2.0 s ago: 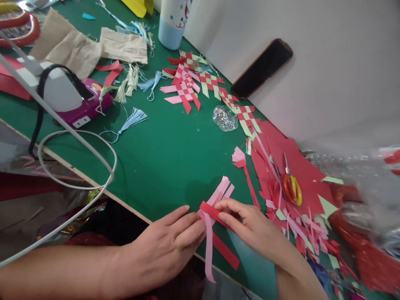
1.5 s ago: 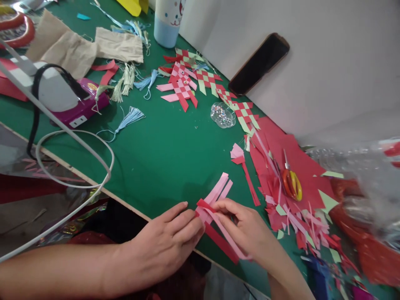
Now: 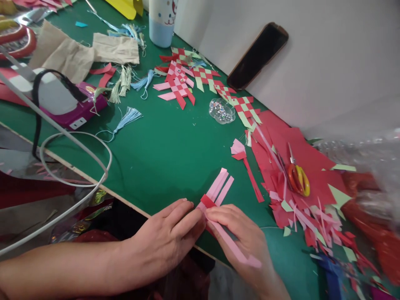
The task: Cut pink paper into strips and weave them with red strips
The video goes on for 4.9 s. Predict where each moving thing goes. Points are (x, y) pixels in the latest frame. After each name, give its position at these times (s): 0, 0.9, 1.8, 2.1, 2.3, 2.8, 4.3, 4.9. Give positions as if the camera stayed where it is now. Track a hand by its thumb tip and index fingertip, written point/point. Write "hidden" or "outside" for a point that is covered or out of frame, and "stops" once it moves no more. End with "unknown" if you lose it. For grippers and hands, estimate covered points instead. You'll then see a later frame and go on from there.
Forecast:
left hand: (191, 230)/(205, 218) (188, 233)/(198, 225) (185, 240)/(203, 223) (182, 242)/(203, 223) (181, 243)/(203, 225) (181, 241)/(203, 224) (179, 235)/(204, 223) (183, 233)/(205, 222)
right hand: (211, 222)/(206, 220) (214, 207)/(201, 201) (215, 215)/(207, 208) (214, 216)/(206, 208) (218, 217)/(211, 209) (219, 219)/(212, 211) (215, 214)/(206, 204) (209, 203)/(200, 203)

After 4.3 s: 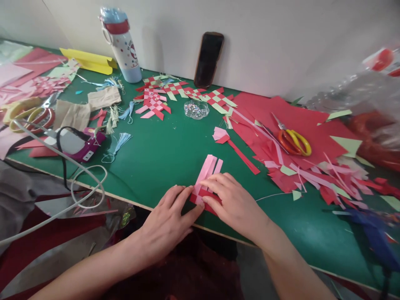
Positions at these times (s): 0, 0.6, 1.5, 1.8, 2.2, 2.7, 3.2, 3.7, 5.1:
pink and red paper strip weave: (201, 192) (200, 193) (201, 194) (202, 194) (202, 194) (199, 193) (198, 193) (202, 194) (211, 198)
left hand: (186, 223)/(203, 204) (188, 218)/(202, 203) (187, 218)/(202, 204) (187, 215)/(202, 204) (189, 213)/(202, 203) (191, 211)/(199, 201) (191, 210)/(199, 201) (190, 212)/(199, 203) (204, 196)/(201, 200)
right hand: (207, 192)/(198, 187) (201, 185)/(195, 188) (209, 195)/(200, 191) (211, 190)/(201, 185) (203, 183)/(196, 183) (204, 183)/(195, 185) (206, 185)/(195, 188) (211, 176)/(200, 171) (226, 205)/(222, 199)

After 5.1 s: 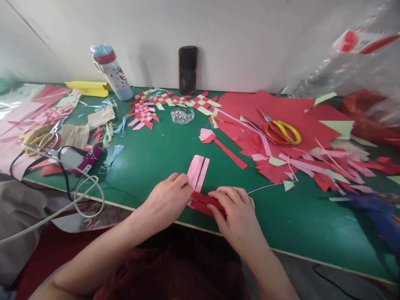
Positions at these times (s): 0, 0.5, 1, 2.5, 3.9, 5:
left hand: (190, 194)/(187, 198) (189, 195)/(198, 191) (192, 198)/(200, 191) (188, 195)/(195, 202) (189, 199)/(204, 189) (189, 200)/(200, 185)
right hand: (212, 201)/(209, 196) (214, 201)/(212, 199) (213, 201)/(208, 198) (222, 203)/(218, 208) (211, 158)/(209, 156) (223, 221)/(221, 224)

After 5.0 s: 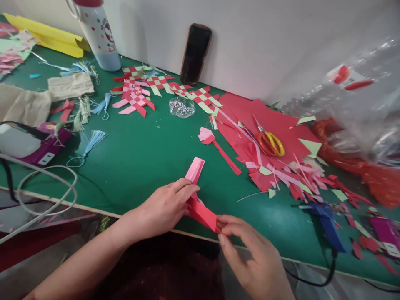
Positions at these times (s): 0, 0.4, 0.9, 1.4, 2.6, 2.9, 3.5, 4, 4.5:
left hand: (185, 205)/(200, 191) (183, 204)/(202, 183) (184, 205)/(198, 201) (183, 202)/(190, 209) (187, 206)/(199, 199) (187, 206)/(202, 196) (186, 205)/(198, 206) (184, 204)/(195, 207) (185, 203)/(195, 207)
right hand: (225, 232)/(222, 235) (217, 255)/(212, 262) (220, 248)/(215, 253) (230, 243)/(227, 246) (219, 169)/(218, 162) (228, 193)/(224, 186) (216, 212)/(211, 206) (207, 174)/(211, 173) (212, 170)/(213, 163)

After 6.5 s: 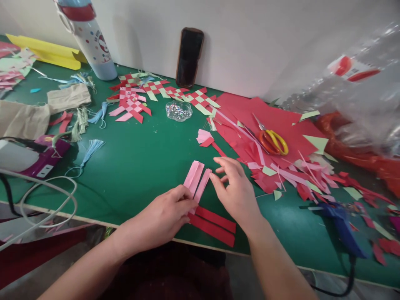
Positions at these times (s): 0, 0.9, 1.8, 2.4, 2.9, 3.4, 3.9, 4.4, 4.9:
pink and red paper strip weave: (198, 208) (197, 212) (197, 209) (197, 211) (192, 209) (191, 207) (188, 204) (191, 205) (191, 206)
left hand: (189, 214)/(198, 214) (182, 208)/(197, 211) (191, 229)/(203, 198) (190, 220)/(200, 198) (186, 268)/(190, 224) (182, 247)/(191, 223) (180, 238)/(191, 222) (178, 234)/(190, 222) (175, 234)/(191, 223)
right hand: (216, 175)/(213, 163) (212, 236)/(199, 225) (212, 236)/(201, 224) (211, 235)/(200, 224) (210, 234)/(201, 222) (205, 218)/(200, 207) (198, 207)/(188, 199) (205, 209)/(194, 198) (202, 202)/(197, 189)

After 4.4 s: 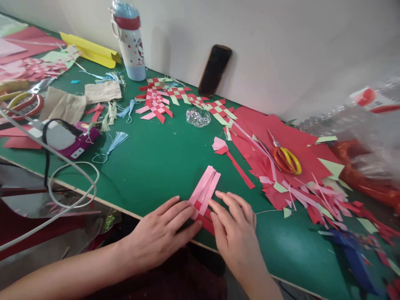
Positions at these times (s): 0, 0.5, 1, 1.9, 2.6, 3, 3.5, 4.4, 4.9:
left hand: (187, 232)/(200, 223) (185, 231)/(201, 223) (184, 230)/(201, 224) (188, 234)/(200, 223) (186, 227)/(202, 222) (186, 228)/(202, 222) (184, 228)/(201, 223) (193, 244)/(204, 215) (183, 237)/(205, 223)
right hand: (216, 212)/(206, 200) (214, 205)/(209, 192) (199, 182)/(197, 163) (209, 187)/(206, 165) (208, 202)/(197, 199) (211, 202)/(196, 193) (219, 209)/(210, 196) (218, 226)/(211, 214) (215, 223)/(212, 215)

